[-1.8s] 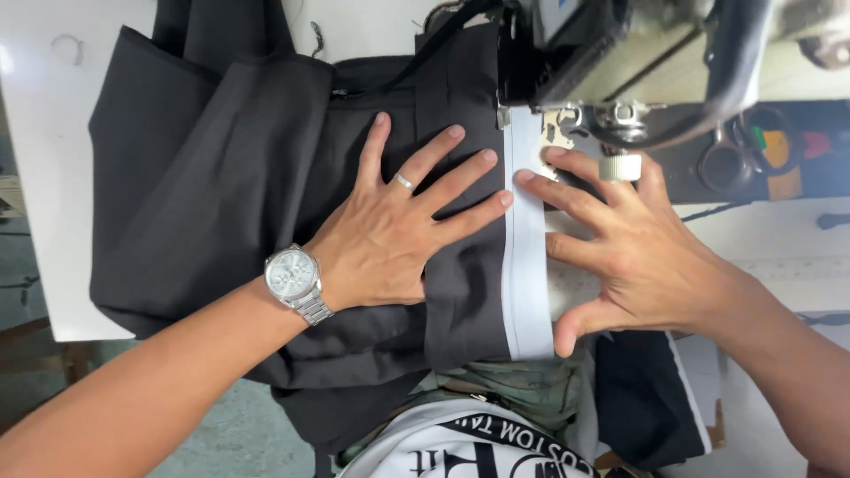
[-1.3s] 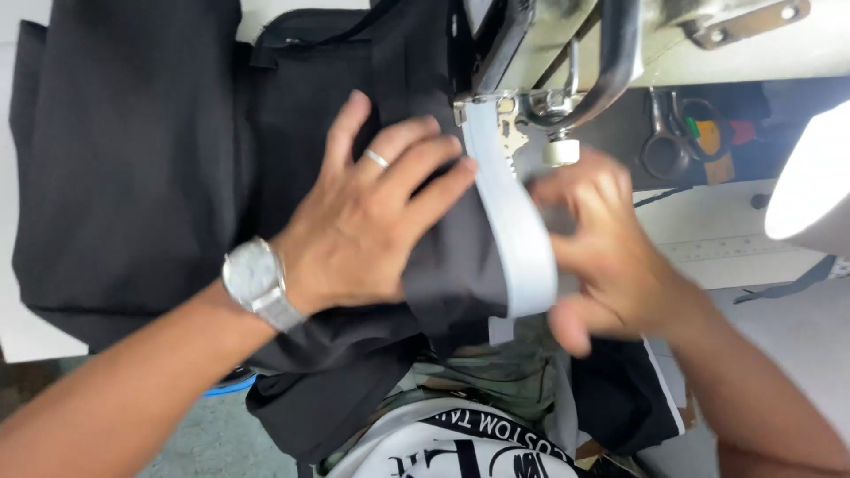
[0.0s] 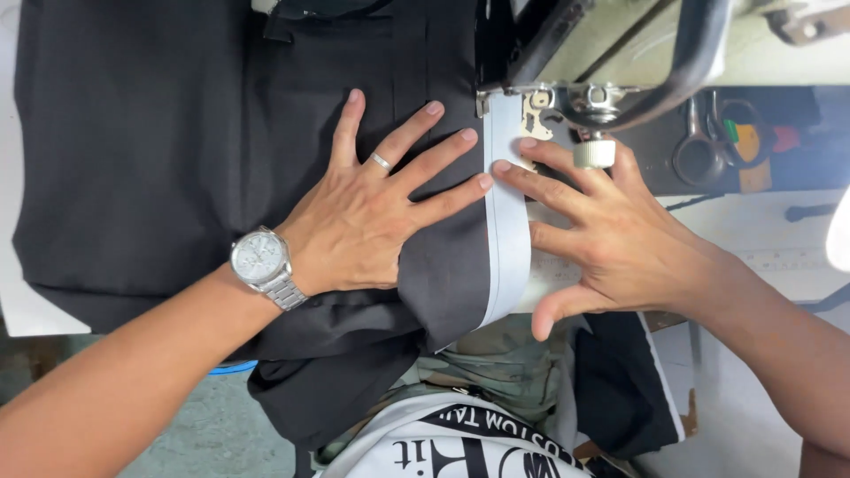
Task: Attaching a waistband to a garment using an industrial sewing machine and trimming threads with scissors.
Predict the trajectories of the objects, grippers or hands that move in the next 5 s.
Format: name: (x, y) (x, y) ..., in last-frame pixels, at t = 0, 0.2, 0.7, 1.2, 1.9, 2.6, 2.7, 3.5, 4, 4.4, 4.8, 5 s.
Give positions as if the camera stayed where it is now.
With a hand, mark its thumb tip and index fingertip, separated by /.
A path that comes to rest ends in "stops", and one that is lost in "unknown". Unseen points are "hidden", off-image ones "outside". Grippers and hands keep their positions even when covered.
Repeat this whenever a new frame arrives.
black trousers with white waistband strip: (286, 173) (302, 152) (285, 200) (305, 165) (274, 169) (286, 175) (299, 181) (292, 172) (289, 172) (264, 152) (264, 153) (286, 181)
left hand: (410, 237)/(489, 180) (410, 228)/(487, 157) (457, 190)/(489, 167) (452, 242)/(481, 163) (410, 249)/(488, 191) (440, 210)/(489, 162) (442, 223)/(479, 159) (459, 226)/(476, 144) (461, 246)/(485, 169) (448, 259)/(489, 163) (457, 243)/(484, 153) (455, 190)/(484, 170)
right hand: (529, 342)/(549, 242) (529, 303)/(542, 209) (611, 430)/(534, 314) (498, 361)/(500, 228) (529, 353)/(555, 257) (670, 448)/(562, 321) (595, 416)/(519, 279) (483, 330)/(485, 212) (502, 329)/(513, 242) (534, 324)/(524, 217) (551, 321)/(515, 212) (574, 323)/(537, 245)

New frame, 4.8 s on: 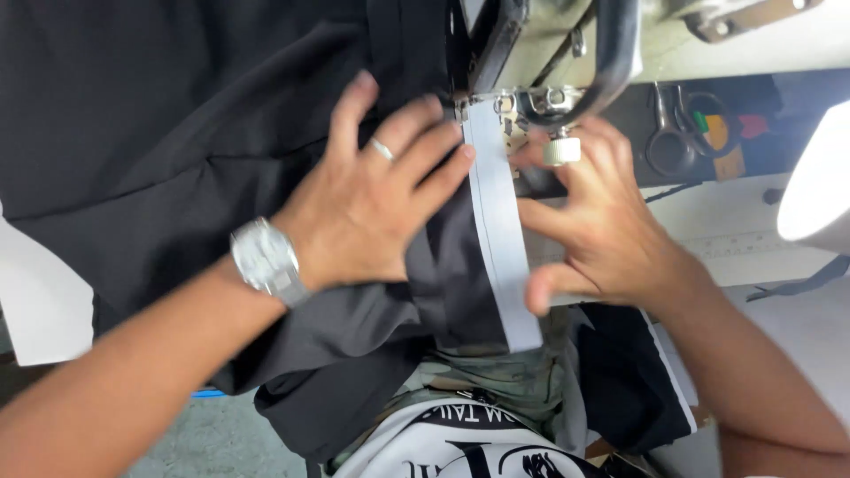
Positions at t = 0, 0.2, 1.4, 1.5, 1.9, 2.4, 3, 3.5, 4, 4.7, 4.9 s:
black trousers with white waistband strip: (259, 173) (281, 197) (282, 205) (290, 215) (266, 194) (262, 183) (247, 131) (275, 223) (287, 192) (285, 200) (264, 191)
left hand: (449, 246)/(468, 158) (443, 196)/(469, 175) (430, 203)/(461, 171) (443, 218)/(468, 175) (462, 247)/(463, 184) (440, 327)/(477, 203) (418, 268)/(456, 153) (427, 246)/(484, 184) (449, 245)/(468, 201) (464, 286)/(466, 203) (429, 270)/(469, 220)
right hand: (542, 314)/(502, 213) (564, 314)/(525, 243) (463, 384)/(470, 271) (466, 360)/(482, 255) (479, 351)/(482, 235) (502, 396)/(501, 287) (485, 364)/(466, 253) (463, 383)/(499, 306) (466, 373)/(474, 276) (465, 369)/(466, 265) (476, 386)/(485, 275)

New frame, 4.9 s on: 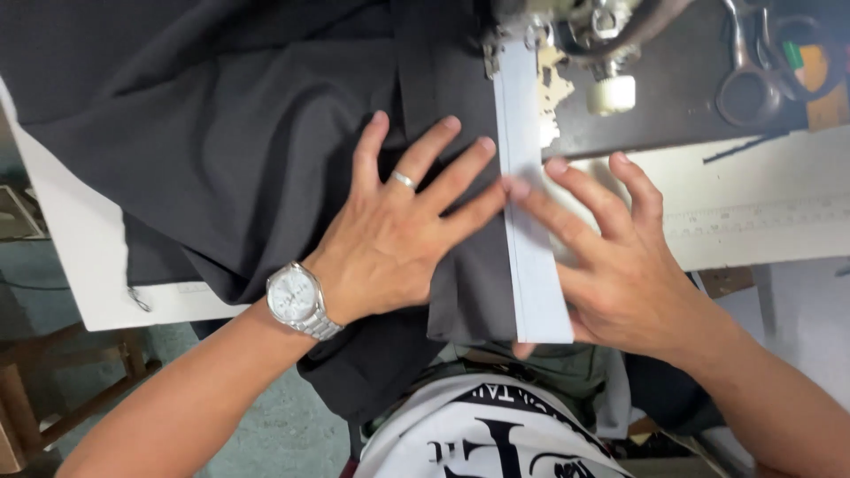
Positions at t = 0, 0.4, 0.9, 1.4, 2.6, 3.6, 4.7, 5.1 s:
black trousers with white waistband strip: (286, 159) (296, 116) (265, 95) (292, 110) (267, 100) (283, 93) (263, 79) (236, 36)
left hand: (459, 239)/(502, 184) (470, 247)/(509, 161) (472, 221)/(503, 89) (451, 194)/(494, 148) (475, 267)/(499, 165) (480, 154)/(486, 142) (459, 229)/(483, 143) (438, 135)/(468, 68)
right hand: (508, 360)/(519, 244) (533, 350)/(550, 227) (517, 268)/(490, 152) (499, 301)/(523, 209) (521, 322)/(518, 217) (502, 255)/(513, 169) (541, 224)/(507, 150) (648, 144)/(615, 61)

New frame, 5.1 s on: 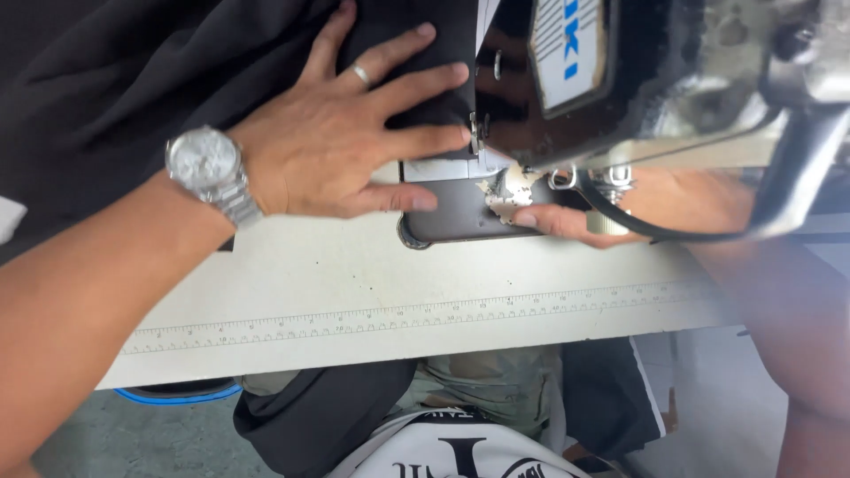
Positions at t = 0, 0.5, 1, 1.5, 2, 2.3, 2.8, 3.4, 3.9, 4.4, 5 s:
black trousers with white waistband strip: (212, 73) (174, 22) (136, 64) (30, 295) (79, 309) (169, 312) (333, 396) (332, 369) (301, 361) (292, 369) (302, 379)
large metal tailor's scissors: (717, 178) (717, 178) (717, 178) (690, 160) (462, 395) (511, 395) (508, 425) (453, 302) (397, 320) (359, 312) (384, 304)
left hand: (430, 200)/(462, 137) (443, 104)/(493, 55) (407, 94)/(419, 28) (333, 270)/(321, 269) (324, 278)/(315, 286) (462, 360)/(449, 327) (345, 301)/(319, 291) (315, 241)/(327, 252) (313, 265)/(318, 268) (313, 274)/(317, 276) (330, 292)/(332, 292)

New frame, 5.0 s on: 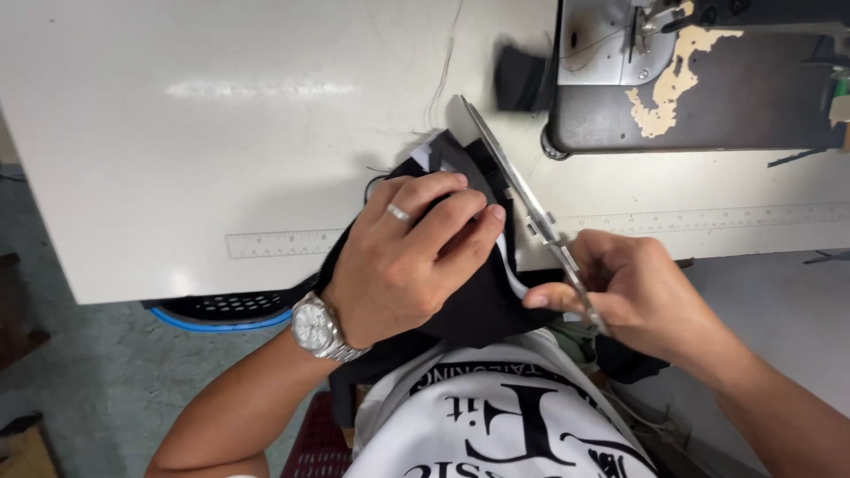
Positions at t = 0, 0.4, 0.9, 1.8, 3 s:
black trousers with white waistband strip: (458, 299) (440, 331) (454, 328) (416, 343) (420, 300)
large metal tailor's scissors: (545, 226) (609, 299) (572, 305) (626, 266) (792, 165)
left hand: (483, 213)/(492, 212) (465, 241)/(472, 248) (476, 235)/(483, 241) (460, 256)/(446, 268) (464, 181)/(457, 187)
right hand: (530, 307)/(610, 290) (653, 398)/(668, 362) (591, 391)/(626, 371) (712, 329)/(722, 287) (764, 286)/(814, 240)

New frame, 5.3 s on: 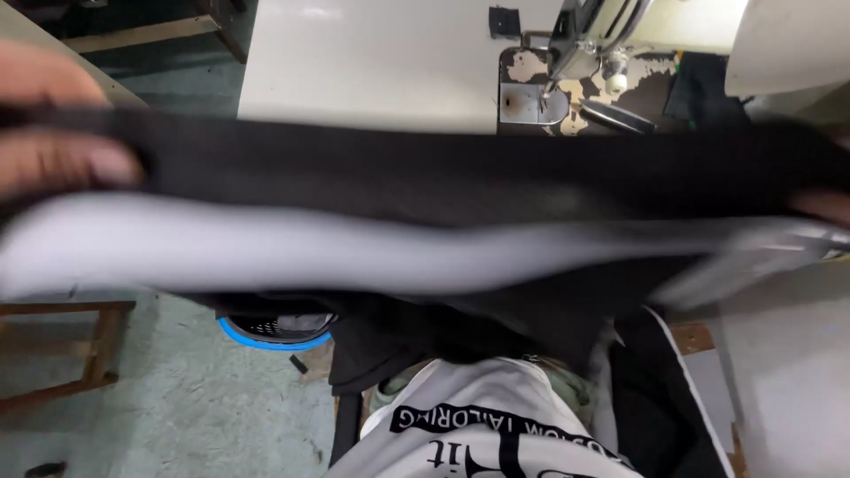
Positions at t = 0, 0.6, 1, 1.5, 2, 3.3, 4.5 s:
black trousers with white waistband strip: (432, 246) (354, 192) (372, 176) (400, 173) (395, 176) (397, 186) (396, 207)
left hand: (134, 160)/(127, 172) (412, 146)/(413, 98) (489, 179)/(486, 128) (514, 222)/(525, 166) (510, 152)/(513, 120) (487, 144)/(501, 124) (487, 177)/(503, 141)
right hand: (750, 187)/(711, 142) (549, 224)/(581, 241) (542, 222)/(546, 208) (566, 144)/(563, 131) (489, 189)/(506, 165) (471, 202)/(495, 159) (592, 220)/(619, 221)

